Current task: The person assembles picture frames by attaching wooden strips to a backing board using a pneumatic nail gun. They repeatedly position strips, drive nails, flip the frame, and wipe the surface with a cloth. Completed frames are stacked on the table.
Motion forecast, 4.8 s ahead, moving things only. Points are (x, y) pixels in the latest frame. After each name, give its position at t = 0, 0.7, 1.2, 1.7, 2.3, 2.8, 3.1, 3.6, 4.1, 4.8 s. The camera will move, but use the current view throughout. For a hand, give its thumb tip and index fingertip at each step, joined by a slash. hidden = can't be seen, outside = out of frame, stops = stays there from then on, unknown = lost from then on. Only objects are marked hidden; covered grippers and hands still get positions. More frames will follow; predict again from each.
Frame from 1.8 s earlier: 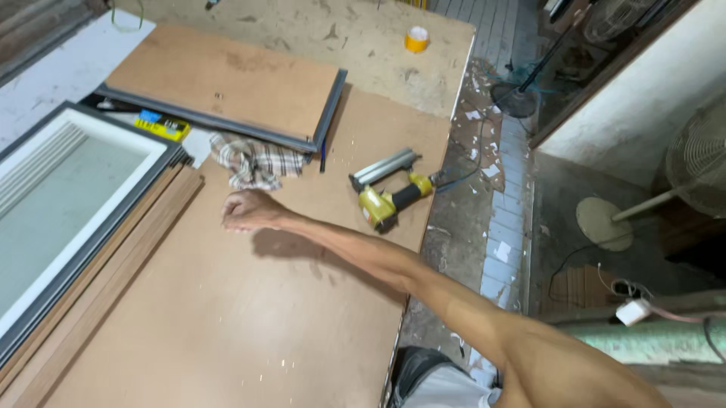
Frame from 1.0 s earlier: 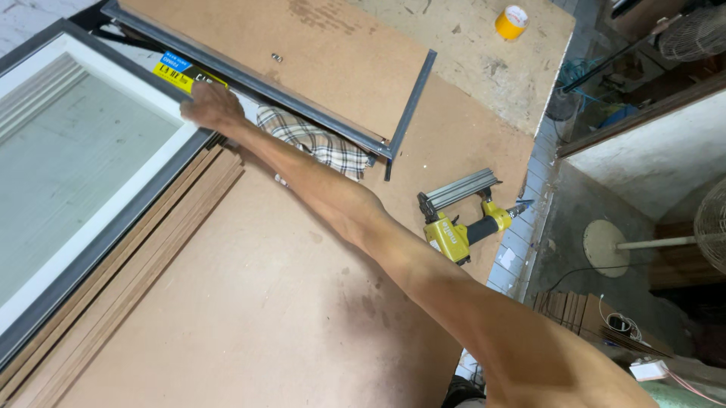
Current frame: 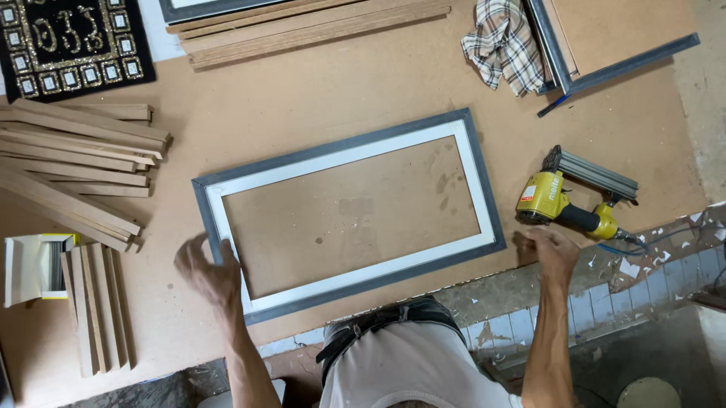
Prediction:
yellow pneumatic nail gun: (571, 201) (585, 193) (562, 172) (551, 175) (547, 170) (551, 175) (554, 171) (485, 174) (483, 176) (478, 177)
long wooden strip: (323, 41) (319, 52) (328, 109) (335, 156) (330, 159) (334, 164) (329, 168) (349, 159) (327, 168) (326, 174)
left hand: (226, 239)/(205, 232) (321, 59)/(312, 28) (325, 114)/(322, 112) (328, 146)/(333, 137) (324, 164)/(325, 155) (381, 154)/(385, 147) (383, 151)/(387, 145) (383, 155)/(387, 145) (388, 155)/(389, 152) (389, 160)/(391, 155)
right hand: (531, 228)/(533, 226) (593, 189)/(603, 186) (560, 166)/(574, 164) (549, 154)/(561, 154) (546, 162)/(560, 161) (550, 172)/(561, 171) (547, 171)/(555, 170) (478, 183)/(486, 182) (484, 188)/(487, 191) (484, 195)/(491, 196)

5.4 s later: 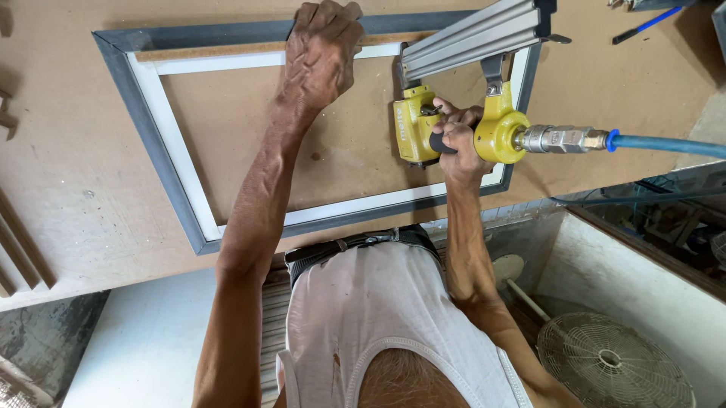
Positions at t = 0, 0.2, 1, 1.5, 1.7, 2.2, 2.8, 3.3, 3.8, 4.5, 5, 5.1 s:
yellow pneumatic nail gun: (459, 108) (458, 107) (352, 106) (363, 114) (391, 102) (410, 76) (357, 69) (365, 69) (279, 16) (263, 21) (254, 22) (255, 21)
long wooden strip: (318, 44) (317, 44) (331, 40) (336, 35) (313, 18) stops
short wooden strip: hidden hidden hidden hidden hidden hidden (117, 131) (163, 108) (192, 107) (198, 102) (201, 110) (201, 111)
left hand: (350, 43)/(356, 36) (345, 42)/(352, 39) (263, 37)/(269, 27) (265, 40)/(274, 27) (259, 31)/(267, 2) outside (127, 134)/(97, 111) (164, 114)/(142, 94) (189, 111)/(173, 101) (198, 102)/(186, 97) (194, 108)/(189, 103) (197, 108)/(191, 103)
right hand: (453, 126)/(459, 128) (453, 130)/(459, 130) (349, 125)/(357, 118) (365, 136)/(376, 123) (391, 126)/(413, 92) (414, 86)/(430, 62) (365, 83)/(368, 69) (373, 87)/(375, 78) (309, 38)/(305, 24) (300, 43)/(297, 34) (293, 42)/(287, 32) (295, 41)/(285, 34)

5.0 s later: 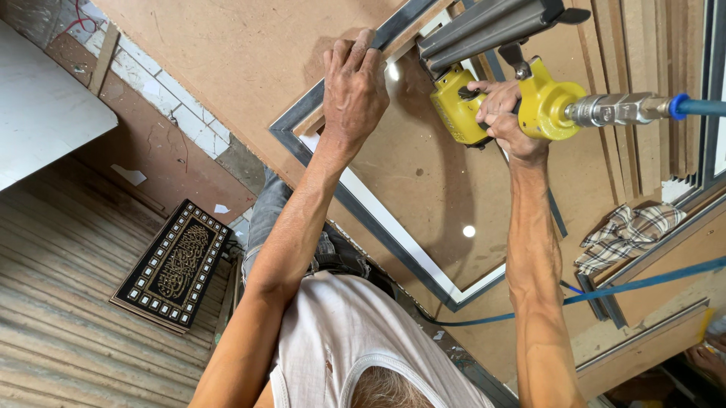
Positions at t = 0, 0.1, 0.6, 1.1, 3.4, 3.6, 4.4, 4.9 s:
grey and white picture frame with glass: (420, 142) (420, 142) (420, 142) (420, 142) hidden (454, 157) (423, 175) (423, 175)
yellow pneumatic nail gun: (493, 88) (494, 89) (492, 85) (439, 129) (486, 323) (490, 325) (493, 343) (479, 343)
long wooden strip: (505, 113) (505, 113) (505, 113) (505, 113) hidden (383, 190) (374, 240) (374, 240)
long wooden strip: (599, 102) (599, 102) (599, 102) (599, 102) (599, 102) (599, 102) (594, 106) (538, 109)
short wooden strip: (374, 68) (373, 69) (375, 66) (374, 63) hidden (517, 273) (506, 282) (506, 282)
left hand: (373, 62)/(375, 56) (374, 64)/(375, 58) (372, 67)/(374, 57) (338, 98)/(338, 81) unknown
right hand: (493, 120)/(504, 115) (493, 121)/(501, 114) (495, 116)/(503, 110) (439, 159)/(448, 161) (486, 323)/(500, 329) (489, 328)/(512, 335) (502, 346)/(510, 353) (483, 348)/(487, 352)

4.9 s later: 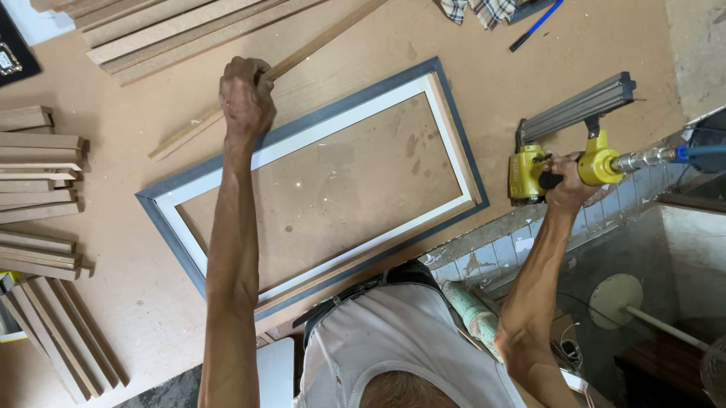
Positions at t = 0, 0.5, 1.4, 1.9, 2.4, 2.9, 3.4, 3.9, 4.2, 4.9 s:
yellow pneumatic nail gun: (558, 159) (557, 153) (565, 150) (532, 137) (450, 130) (449, 131) (396, 151) (384, 159) (373, 170) (378, 159)
long wooden strip: (272, 75) (287, 143) (297, 136) (301, 135) (291, 148) (293, 148) (295, 144) (301, 129) (295, 130) (304, 122)
left hand: (267, 78)/(265, 65) (280, 153)/(282, 141) (312, 131)/(309, 126) (310, 129)/(313, 123) (319, 131)/(319, 129) (319, 132)/(321, 129) (320, 127)/(323, 121) (311, 127)/(308, 113) (230, 168)/(211, 156) (203, 362)/(204, 357)
right hand: (566, 156)/(576, 152) (564, 152)/(580, 144) (572, 151)/(589, 141) (540, 153)/(556, 130) (458, 141)/(464, 134) (457, 148)/(463, 136) (402, 169)/(404, 155) (393, 175)/(395, 162) (377, 183)/(379, 171) (384, 171)/(389, 154)

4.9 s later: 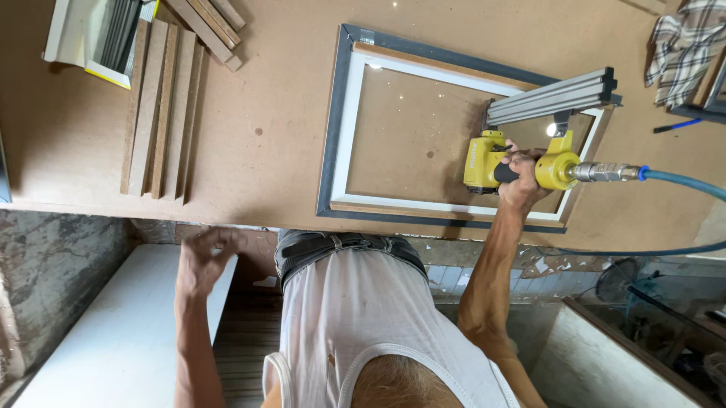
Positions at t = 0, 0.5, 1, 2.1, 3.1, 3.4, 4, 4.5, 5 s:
yellow pneumatic nail gun: (524, 147) (521, 149) (469, 139) (470, 140) (476, 107) (471, 112) (474, 113) (486, 104) (429, 61)
long wooden strip: (476, 75) (476, 75) (481, 79) (485, 84) (474, 46) stops
short wooden strip: (191, 122) (191, 122) (191, 122) (191, 122) (175, 132) (193, 166) (332, 108) (338, 108) (341, 110)
left hand: (244, 227)/(245, 224) (225, 265)/(219, 273) (400, 63)/(414, 51) (406, 77)/(416, 64) (156, 120)/(137, 100) (185, 135)/(169, 118) (333, 118)/(320, 101) (338, 116)/(329, 106) (345, 120)/(338, 111)
right hand: (521, 160)/(537, 150) (518, 160)/(532, 152) (464, 155)/(474, 151) (470, 155)/(483, 148) (481, 120)/(494, 101) (472, 120)/(480, 112) (479, 126)/(484, 124) (495, 117)/(497, 107) (447, 81)/(452, 75)

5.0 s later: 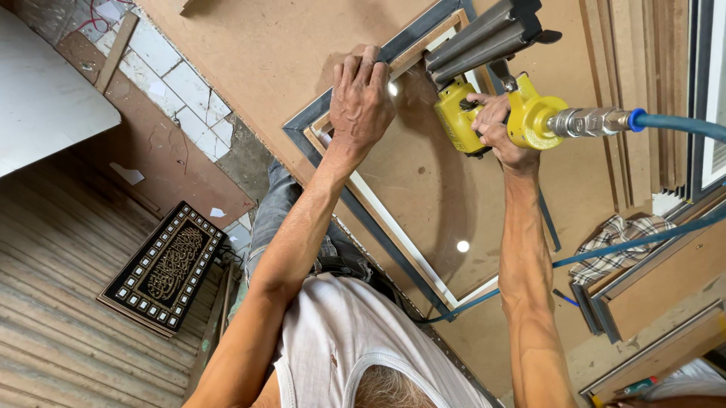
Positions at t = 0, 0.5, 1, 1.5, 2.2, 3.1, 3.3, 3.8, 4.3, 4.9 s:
grey and white picture frame with glass: (425, 147) (425, 147) (425, 147) (425, 147) (446, 186) outside hidden hidden hidden hidden
yellow pneumatic nail gun: (488, 100) (492, 101) (421, 141) (426, 143) (512, 358) hidden hidden hidden (520, 357) (520, 357)
long wooden strip: (380, 221) (380, 221) (380, 221) (380, 221) (387, 235) (385, 127) hidden hidden hidden hidden
long wooden strip: (507, 122) (507, 122) (507, 122) (507, 122) (494, 130) outside hidden hidden hidden hidden
short wooden strip: hidden hidden hidden hidden (509, 288) outside hidden hidden hidden hidden
short wooden strip: (386, 70) (386, 75) (387, 70) (390, 69) (368, 52) outside hidden hidden hidden hidden
left hand: (378, 83)/(381, 69) (376, 86)/(381, 69) (351, 115)/(344, 94) (353, 111)/(346, 95) (326, 69)/(323, 63) unknown
right hand: (485, 129)/(495, 128) (491, 132)/(500, 129) (429, 172)/(436, 173) (437, 177)/(441, 172) (507, 364)/(503, 364) (505, 139)/(521, 122) outside unknown

